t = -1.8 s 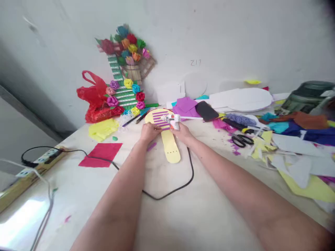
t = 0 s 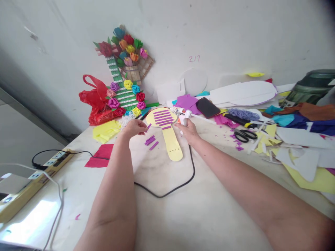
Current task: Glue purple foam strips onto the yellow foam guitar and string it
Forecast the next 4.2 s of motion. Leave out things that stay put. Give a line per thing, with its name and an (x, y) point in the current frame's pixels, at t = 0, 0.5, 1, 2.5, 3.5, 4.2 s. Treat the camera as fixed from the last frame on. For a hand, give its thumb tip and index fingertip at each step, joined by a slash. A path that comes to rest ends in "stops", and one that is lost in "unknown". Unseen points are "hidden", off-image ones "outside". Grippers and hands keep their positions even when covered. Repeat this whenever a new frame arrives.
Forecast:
purple foam strip: (148, 128) (166, 128) (167, 130) stops
purple foam strip: (150, 139) (150, 139) (150, 139) (150, 139) (150, 139) (160, 129)
left hand: (149, 130)/(147, 129) (166, 129)/(165, 130) (166, 131)/(166, 131) (164, 132)/(161, 132) (147, 140)/(147, 139) (161, 131)/(160, 130)

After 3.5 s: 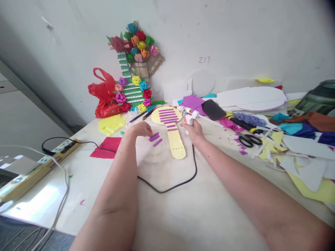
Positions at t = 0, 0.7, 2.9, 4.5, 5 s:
purple foam strip: (154, 135) (165, 127) (173, 133) stops
left hand: (151, 137)/(151, 135) (166, 129)/(165, 128) (170, 134)/(165, 135) (162, 129)/(157, 132) (153, 137)/(150, 135)

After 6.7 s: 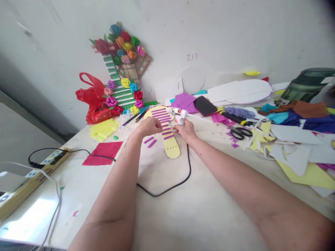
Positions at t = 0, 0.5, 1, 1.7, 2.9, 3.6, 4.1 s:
white hot glue gun: (180, 115) (178, 116) (177, 116) (177, 117) (189, 114) (195, 117) (193, 118)
purple foam strip: (149, 140) (149, 140) (149, 140) (149, 140) (150, 138) (150, 141) (164, 139)
left hand: (161, 131)/(160, 131) (164, 140)/(158, 140) (164, 140)/(161, 139) (163, 139)/(160, 139) (151, 138)/(149, 138) (153, 144)/(148, 144) (166, 141)/(164, 140)
right hand: (175, 126)/(175, 124) (177, 127)/(176, 125) (176, 128)/(175, 126) (175, 128)/(174, 127) (181, 123)/(182, 123) (186, 128)/(187, 128) (185, 130)/(186, 129)

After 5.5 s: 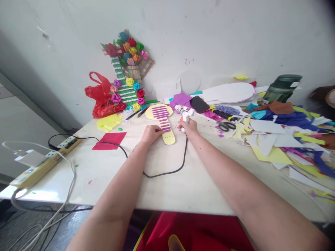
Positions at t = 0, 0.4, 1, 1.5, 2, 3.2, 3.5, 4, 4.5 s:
purple foam strip: (150, 133) (150, 133) (150, 133) (150, 133) (149, 127) (166, 135) stops
left hand: (164, 132)/(162, 132) (165, 132)/(164, 132) (165, 133)/(164, 133) (146, 127)/(143, 129) (149, 128)/(148, 130) (166, 134)/(165, 134) stops

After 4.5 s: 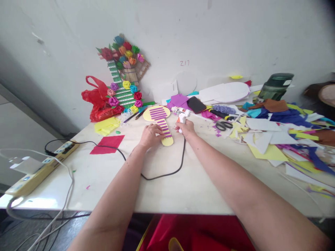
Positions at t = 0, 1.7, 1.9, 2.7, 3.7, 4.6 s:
white hot glue gun: (183, 114) (181, 115) (182, 114) (179, 106) stops
purple foam strip: (161, 121) (161, 121) (161, 121) (161, 121) (160, 120) (157, 113)
left hand: (165, 136)/(164, 136) (145, 125)/(145, 124) (144, 125)/(144, 126) (155, 117)/(155, 117) (160, 121)/(160, 121) (157, 113)/(157, 112)
right hand: (177, 124)/(177, 123) (176, 125)/(177, 124) (176, 124)/(177, 121) (173, 114)/(175, 114) (174, 115)/(175, 115) (172, 112)/(173, 115)

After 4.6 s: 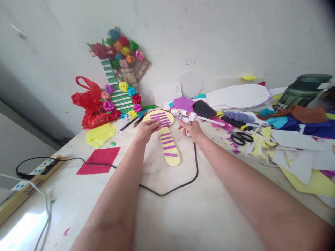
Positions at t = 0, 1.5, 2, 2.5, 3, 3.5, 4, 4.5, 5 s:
white hot glue gun: (185, 116) (180, 120) (181, 120) (182, 120) (180, 121) (179, 122) stops
right hand: (179, 121)/(179, 124) (175, 127)/(179, 132) (175, 126)/(180, 131) (176, 126)/(181, 131) (174, 127)/(180, 133) (174, 129)/(180, 133) stops

